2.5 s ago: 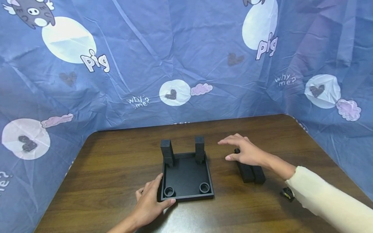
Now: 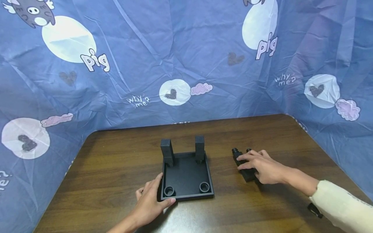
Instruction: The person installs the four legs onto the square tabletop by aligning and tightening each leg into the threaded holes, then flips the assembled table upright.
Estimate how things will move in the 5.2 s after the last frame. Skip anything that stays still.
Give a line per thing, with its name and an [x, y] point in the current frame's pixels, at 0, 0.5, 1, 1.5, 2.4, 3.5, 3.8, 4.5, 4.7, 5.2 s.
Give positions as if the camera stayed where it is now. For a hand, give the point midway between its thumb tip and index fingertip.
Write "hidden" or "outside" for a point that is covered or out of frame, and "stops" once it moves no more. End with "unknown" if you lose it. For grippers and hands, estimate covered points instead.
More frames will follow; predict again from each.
black square table leg: [244, 167] [242, 167] [240, 167] [239, 167] [233, 161] [216, 165] [210, 170] [206, 177] stops
right hand: [243, 167] [240, 167] [235, 171] [234, 172] [225, 161] [213, 160] [209, 164] [204, 169] stops

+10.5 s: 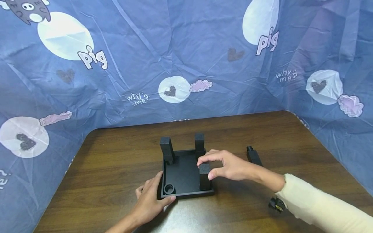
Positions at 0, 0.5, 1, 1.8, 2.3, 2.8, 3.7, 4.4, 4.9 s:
black square table leg: [255, 160] [255, 160] [255, 160] [255, 160] [256, 165] [256, 164] [252, 159] [235, 157] [218, 152]
right hand: [199, 169] [209, 161] [229, 162] [250, 163] [253, 168] [254, 168] [246, 159] [229, 155] [214, 148]

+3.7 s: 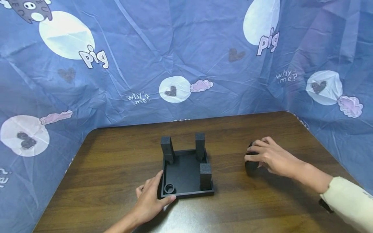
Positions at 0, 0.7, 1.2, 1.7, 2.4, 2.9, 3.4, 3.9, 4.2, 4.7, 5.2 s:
black square table leg: [252, 159] [236, 156] [220, 150] [203, 150] [185, 157] [170, 168] [163, 178] [164, 181] [164, 178] [162, 176] [160, 178]
right hand: [246, 159] [229, 155] [215, 148] [200, 145] [181, 150] [167, 159] [160, 170] [160, 173] [161, 170] [157, 168] [153, 169]

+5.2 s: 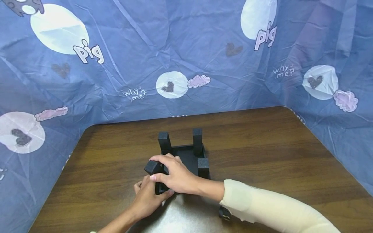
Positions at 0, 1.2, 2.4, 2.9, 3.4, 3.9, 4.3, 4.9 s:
black square table leg: [157, 173] [164, 174] [167, 175] [165, 175] stops
right hand: [150, 166] [156, 160] [158, 162] [155, 167] [159, 162] [157, 166] stops

